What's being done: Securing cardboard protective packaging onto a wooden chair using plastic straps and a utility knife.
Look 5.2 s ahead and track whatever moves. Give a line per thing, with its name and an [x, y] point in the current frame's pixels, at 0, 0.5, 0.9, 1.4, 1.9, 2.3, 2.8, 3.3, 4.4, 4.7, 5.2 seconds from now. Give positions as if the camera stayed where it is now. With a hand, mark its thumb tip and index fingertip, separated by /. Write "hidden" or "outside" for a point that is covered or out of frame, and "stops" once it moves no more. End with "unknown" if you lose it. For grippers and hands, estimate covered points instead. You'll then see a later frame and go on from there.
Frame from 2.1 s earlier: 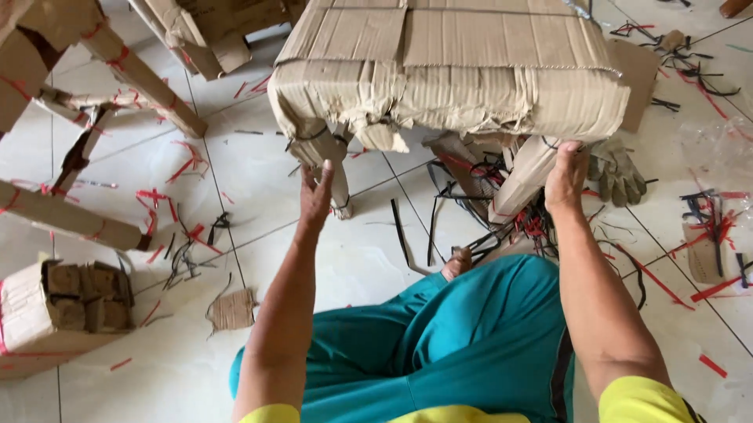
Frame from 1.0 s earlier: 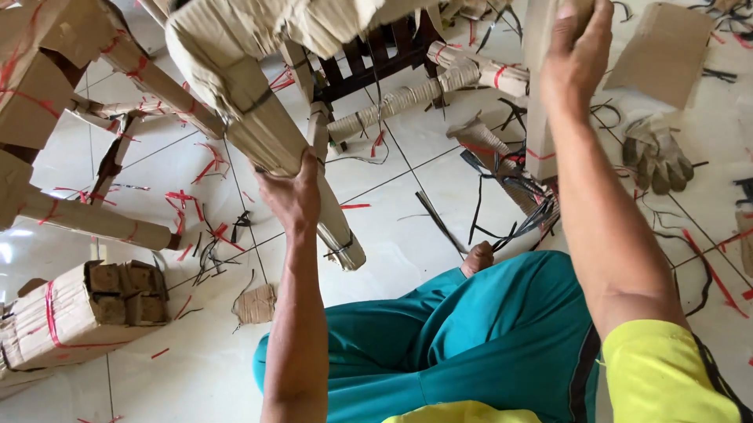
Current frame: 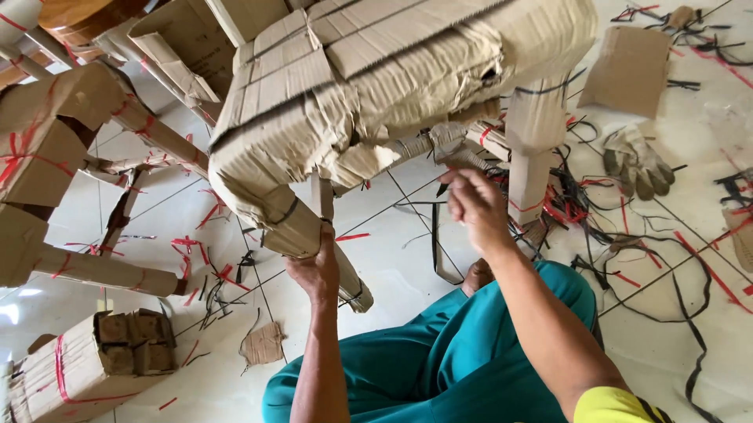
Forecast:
cardboard-wrapped chair with black straps: [382, 59] [383, 80] [392, 90] [395, 84] stops
black plastic strap: [445, 186] [450, 178] [456, 192] [444, 227] [439, 209] [444, 214] [450, 218] [520, 8] [513, 263] [494, 261] [525, 238]
left hand: [326, 223]/[316, 231] [342, 238]/[320, 245] [349, 235]/[334, 240] [392, 267]/[357, 263] [454, 222]/[473, 220] [465, 235]/[484, 226] [470, 246]/[493, 240] [454, 240]/[476, 236] [479, 218]/[495, 228] [482, 229]/[494, 238] [499, 211]/[516, 215]
right hand: [455, 181]/[441, 180] [474, 186]/[455, 168] [478, 209]/[458, 196] [464, 261]/[451, 257] [612, 149]/[599, 145] [543, 28]/[537, 41] [532, 35]/[531, 35] [598, 9]/[601, 13] [574, 384]/[570, 390] [635, 386]/[640, 387] [723, 320]/[719, 315]

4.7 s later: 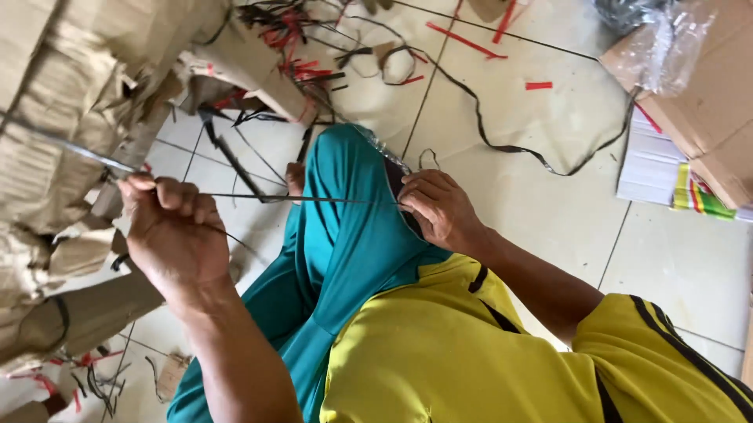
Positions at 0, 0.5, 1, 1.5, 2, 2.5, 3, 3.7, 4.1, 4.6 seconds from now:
black plastic strap: [206, 194] [203, 155] [176, 111] [75, 79] [21, 72] outside outside outside outside outside
red utility knife: hidden hidden [344, 181] [337, 145] [486, 157] [232, 168] [207, 91] [8, 171] [86, 71] outside
left hand: [137, 180]/[142, 185] [127, 152]/[145, 145] [94, 96]/[106, 101] [93, 98]/[105, 101] [77, 94]/[84, 100] [28, 124]/[34, 124] [107, 122]/[122, 128] [84, 131]/[107, 121] [43, 188]/[79, 191] [41, 203]/[77, 207]
right hand: [405, 204]/[403, 203] [432, 102]/[425, 100] [400, 197]/[397, 168] [338, 177]/[340, 161] [492, 163]/[471, 176] [257, 185]/[242, 104] [236, 116]/[194, 50] [74, 187]/outside [145, 79]/[29, 28] outside

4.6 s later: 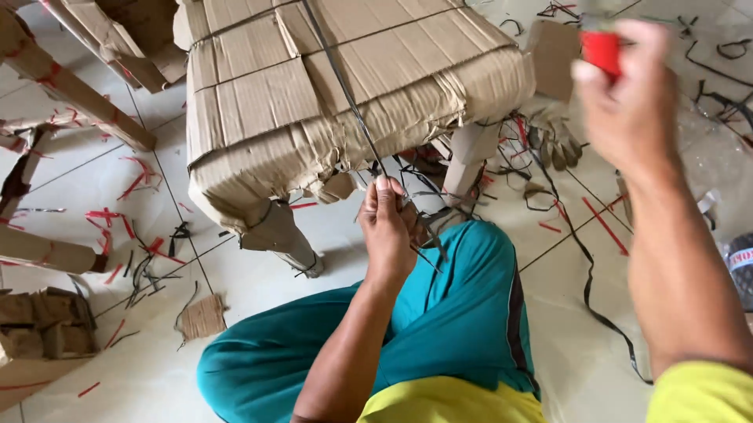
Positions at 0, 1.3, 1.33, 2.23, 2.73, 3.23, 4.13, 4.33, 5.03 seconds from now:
black plastic strap: [359, 118] [360, 98] [362, 97] [366, 82] [339, 55] [300, 52] [348, 93] [348, 97] [355, 91]
red utility knife: [600, 49] hidden hidden outside stops
left hand: [380, 176]/[395, 191] [362, 176]/[377, 205] [362, 176]/[377, 205] [374, 186]/[385, 207] [355, 173]/[353, 174] [327, 132]/[335, 122] [355, 148]/[362, 122] [355, 146]/[359, 128] [352, 142]/[357, 125]
right hand: [595, 63]/[622, 18] outside outside outside outside outside [322, 53]/[335, 30] [334, 66]/[343, 55] [339, 21]/[326, 24]

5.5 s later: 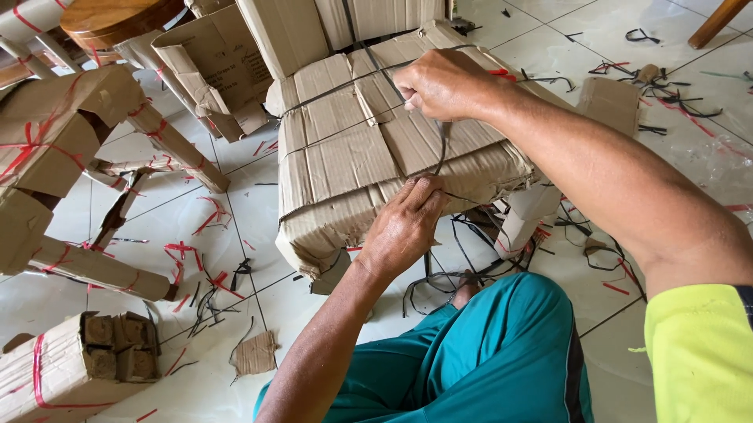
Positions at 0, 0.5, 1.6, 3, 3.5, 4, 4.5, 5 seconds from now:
black plastic strap: [442, 150] [435, 153] [455, 153] [495, 203] [507, 200] [502, 209] [502, 203] [498, 211]
left hand: [434, 210]/[441, 197] [438, 207]/[441, 199] [484, 209]/[484, 213] [486, 204]/[482, 196] [499, 216]/[504, 193] [488, 225]/[495, 226] [512, 222]/[516, 190] [500, 213]/[507, 170]
right hand: [418, 97]/[424, 105] [419, 80]/[416, 82] [489, 225]/[483, 240] [531, 220]/[505, 227] [526, 198]/[506, 222] [516, 205]/[516, 244] [529, 190]/[516, 223] [508, 220]/[503, 218]

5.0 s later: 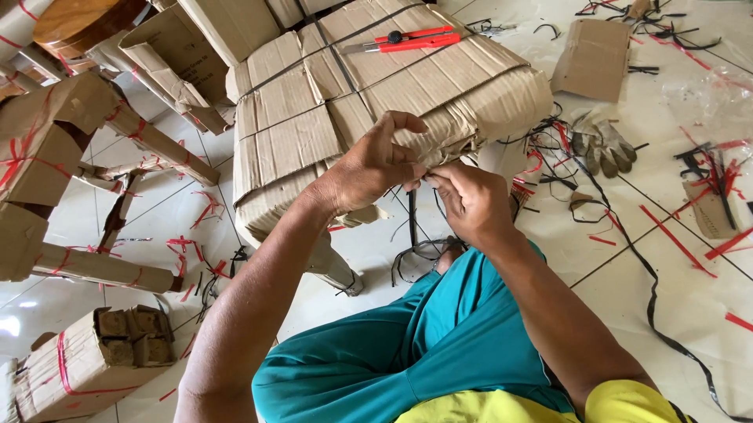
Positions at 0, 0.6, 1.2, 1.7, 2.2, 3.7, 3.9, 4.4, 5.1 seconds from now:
black plastic strap: [421, 170] [399, 137] [418, 164] [409, 166] [402, 147] [393, 152] [397, 155] [399, 157] [401, 160]
left hand: [417, 173]/[423, 128] [463, 169]/[466, 158] [402, 125]/[404, 116] [404, 193]/[406, 199] [405, 160]/[416, 183] [346, 46]/[349, 73] [377, 65]/[378, 81] [389, 143]/[380, 141] [387, 169]/[391, 157]
right hand: [434, 178]/[429, 177] [450, 168]/[448, 190] [433, 178]/[428, 184] [431, 180]/[425, 193] [452, 182]/[431, 169] [481, 159]/[472, 168] [450, 156]/[450, 167] [400, 165]/[413, 180] [419, 187]/[417, 190]

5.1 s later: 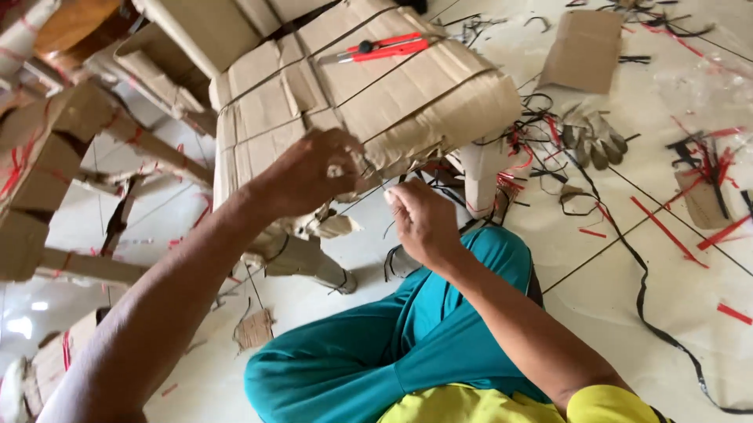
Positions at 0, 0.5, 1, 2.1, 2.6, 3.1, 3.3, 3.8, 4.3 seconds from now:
black plastic strap: [371, 167] [387, 162] [384, 141] [381, 127] [386, 123] [384, 113] [383, 122] [376, 133] [358, 155]
left hand: [355, 176]/[360, 164] [379, 175]/[388, 160] [381, 161]/[385, 164] [378, 137]/[382, 156] [382, 133]/[385, 154] [379, 132]/[384, 151] [378, 131]/[382, 150] [378, 134]/[380, 139] [345, 156]/[340, 113]
right hand: [391, 193]/[390, 195] [395, 171]/[397, 178] [397, 171]/[385, 135] [372, 157]/[375, 162] [401, 159]/[399, 170] [462, 160]/[470, 137] [394, 167]/[401, 122] [383, 156]/[387, 145] [380, 172]/[378, 171]

